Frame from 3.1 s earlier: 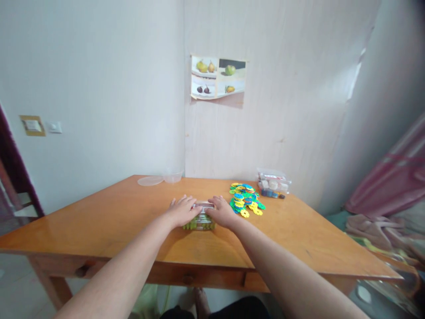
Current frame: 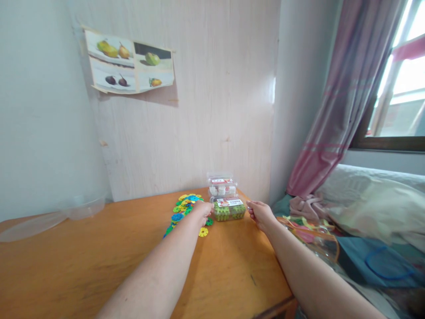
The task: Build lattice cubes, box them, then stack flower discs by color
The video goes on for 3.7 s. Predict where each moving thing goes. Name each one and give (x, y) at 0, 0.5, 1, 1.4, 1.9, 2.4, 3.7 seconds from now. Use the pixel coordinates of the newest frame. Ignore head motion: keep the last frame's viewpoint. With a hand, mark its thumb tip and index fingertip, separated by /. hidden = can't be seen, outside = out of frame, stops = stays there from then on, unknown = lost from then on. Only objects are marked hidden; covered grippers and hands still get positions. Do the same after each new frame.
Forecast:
pile of colorful flower discs: (186, 211) (186, 211) (186, 211) (186, 211) (186, 211) (186, 211) (190, 226)
right hand: (245, 202)/(250, 205) (247, 204)/(251, 206) (246, 203)/(250, 206) (248, 203)/(251, 207) (254, 200)/(254, 203) (220, 204)/(220, 209) (175, 203)/(178, 201)

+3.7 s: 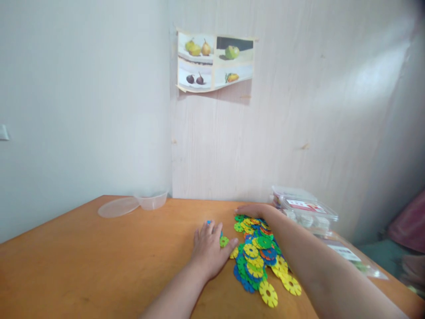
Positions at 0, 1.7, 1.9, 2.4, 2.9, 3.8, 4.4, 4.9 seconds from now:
pile of colorful flower discs: (258, 253) (237, 279) (236, 276) (237, 278) (235, 283) (233, 291) stops
left hand: (233, 242)/(222, 226) (209, 218)/(206, 230) (210, 219)/(210, 230) (221, 227)/(222, 235) (216, 224)/(217, 236) (215, 226)/(216, 239) (218, 227)/(219, 234) (218, 236)/(211, 250)

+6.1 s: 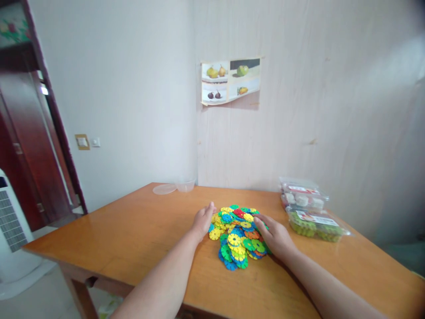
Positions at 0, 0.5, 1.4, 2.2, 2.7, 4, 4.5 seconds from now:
blue flower disc: hidden (227, 218) (227, 218) (225, 216) (205, 211) hidden hidden
green flower disc: hidden hidden hidden hidden (223, 217) (221, 216) (204, 212)
left hand: (212, 203)/(218, 210) (198, 204)/(199, 212) (227, 214)/(228, 207) (229, 222)/(228, 216) (209, 213)/(204, 216) (227, 222)/(228, 214) (207, 215)/(205, 212)

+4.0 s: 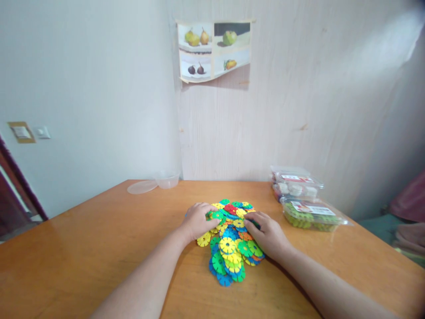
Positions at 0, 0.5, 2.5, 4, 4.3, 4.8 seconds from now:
green flower disc: (210, 214) (191, 211) hidden hidden hidden hidden
yellow flower disc: hidden (201, 218) (190, 214) stops
left hand: (217, 221)/(217, 212) (193, 215)/(192, 211) (191, 220)/(189, 215) (191, 217)/(188, 212) (208, 219)/(207, 213) (212, 227)/(210, 219)

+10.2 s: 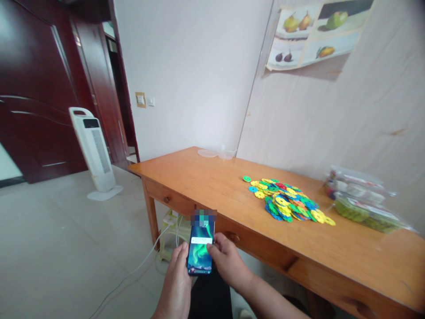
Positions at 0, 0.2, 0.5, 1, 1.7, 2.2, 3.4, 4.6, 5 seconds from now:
smartphone: (201, 245) (202, 245) (203, 245) (203, 244) (194, 254) (187, 255) (191, 233) (192, 230) (192, 229)
left hand: (185, 247)/(188, 241) (185, 246)/(191, 241) (186, 245)/(194, 241) (187, 242)/(196, 242) (205, 268)/(184, 251) (195, 272)/(182, 255) (196, 241)/(188, 232) (195, 236)/(188, 229) (194, 234)/(188, 228)
right hand: (206, 246)/(207, 247) (214, 235)/(211, 248) (215, 235)/(209, 247) (216, 237)/(208, 247) (205, 249)/(198, 264) (204, 254)/(201, 247) (246, 211)/(247, 198) (247, 214)/(249, 199) (247, 214)/(249, 199)

